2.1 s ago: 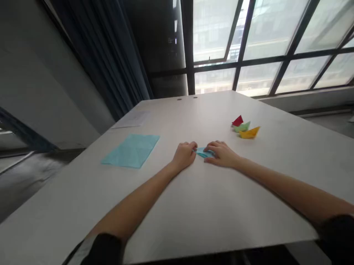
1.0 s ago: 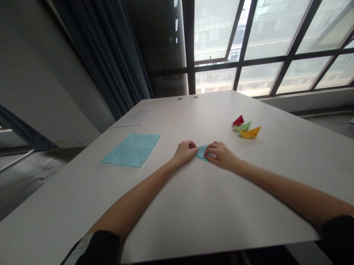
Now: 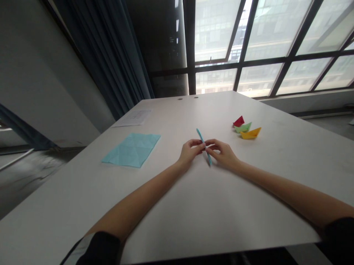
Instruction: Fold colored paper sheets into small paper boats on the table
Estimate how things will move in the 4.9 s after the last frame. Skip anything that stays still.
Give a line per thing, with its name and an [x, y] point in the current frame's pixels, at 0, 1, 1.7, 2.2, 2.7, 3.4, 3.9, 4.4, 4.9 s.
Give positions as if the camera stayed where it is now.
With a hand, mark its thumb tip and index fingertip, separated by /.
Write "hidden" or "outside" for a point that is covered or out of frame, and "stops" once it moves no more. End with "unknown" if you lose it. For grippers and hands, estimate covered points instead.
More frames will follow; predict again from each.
light blue origami paper boat: [204, 146] [202, 146] [203, 147] [204, 154] stops
left hand: [206, 145]/[202, 144] [203, 149]/[198, 143] [194, 147]/[201, 141] [202, 158]/[204, 151] [202, 156]/[204, 147] [204, 158]/[202, 144] [203, 160]/[202, 147] [201, 153]/[203, 150] [198, 151]/[202, 145]
right hand: [207, 149]/[205, 145] [207, 151]/[201, 144] [209, 144]/[206, 141] [212, 156]/[206, 152] [210, 153]/[204, 147] [210, 154]/[205, 150] [213, 153]/[206, 149] [212, 150]/[208, 152] [212, 149]/[208, 146]

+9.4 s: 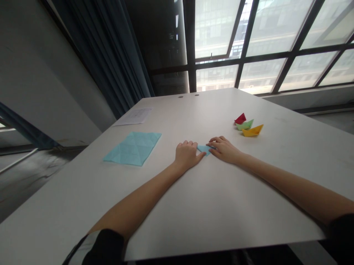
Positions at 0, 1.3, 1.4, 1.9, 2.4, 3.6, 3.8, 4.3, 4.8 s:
left hand: [205, 153]/[197, 147] [204, 145]/[200, 141] [205, 145]/[200, 142] [200, 147]/[205, 141] [200, 147]/[204, 144] [207, 158]/[205, 156] [207, 158]/[204, 157] [206, 154]/[203, 148] [206, 145]/[207, 144]
right hand: [210, 150]/[206, 146] [206, 152]/[206, 145] [206, 152]/[206, 145] [211, 146]/[206, 141] [213, 148]/[208, 144] [212, 156]/[209, 153] [212, 156]/[209, 154] [210, 152]/[207, 148] [209, 143]/[208, 142]

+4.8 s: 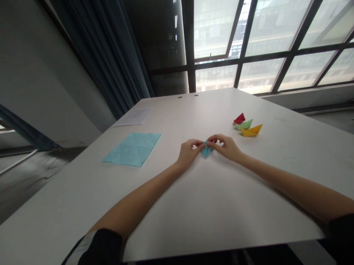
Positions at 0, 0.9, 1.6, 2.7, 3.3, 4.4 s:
light blue origami paper boat: [206, 149] [207, 139] [206, 138] [205, 150] [209, 149] [209, 151]
right hand: [209, 143]/[207, 143] [213, 135]/[213, 137] [211, 138]/[211, 140] [209, 140]/[209, 141] stops

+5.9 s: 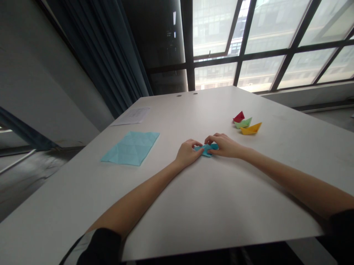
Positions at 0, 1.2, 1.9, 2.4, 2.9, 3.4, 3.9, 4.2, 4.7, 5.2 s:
light blue origami paper boat: [207, 150] [239, 139] [254, 137] [254, 137] [259, 134] stops
creased light blue paper sheet: [132, 147] [132, 147] [132, 147] [132, 147] [132, 147] [132, 147] [132, 147] [132, 147] [145, 145] [158, 142]
left hand: [203, 149]/[203, 146] [212, 163]/[204, 146] [212, 162]/[204, 146] [212, 162]/[204, 146] [212, 161]/[203, 145] [206, 159]/[198, 140] unknown
right hand: [210, 151]/[206, 146] [242, 137]/[240, 137] [257, 136]/[254, 136] [257, 136]/[254, 133] [227, 151]/[217, 133] [214, 161]/[205, 141] unknown

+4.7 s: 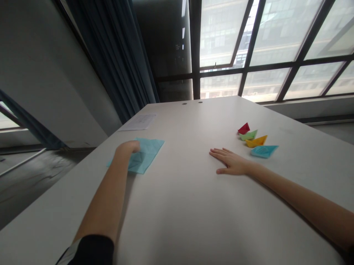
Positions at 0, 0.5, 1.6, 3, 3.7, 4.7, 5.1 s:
creased light blue paper sheet: [151, 154] [164, 152] [207, 156] [211, 163] [209, 164] [208, 165] [201, 177]
right hand: [218, 173]/[209, 153] [218, 170]/[209, 153] [224, 153]/[223, 146] [228, 152]/[220, 153] [217, 167]/[212, 152] [221, 168]/[215, 151] [218, 180]/[209, 156]

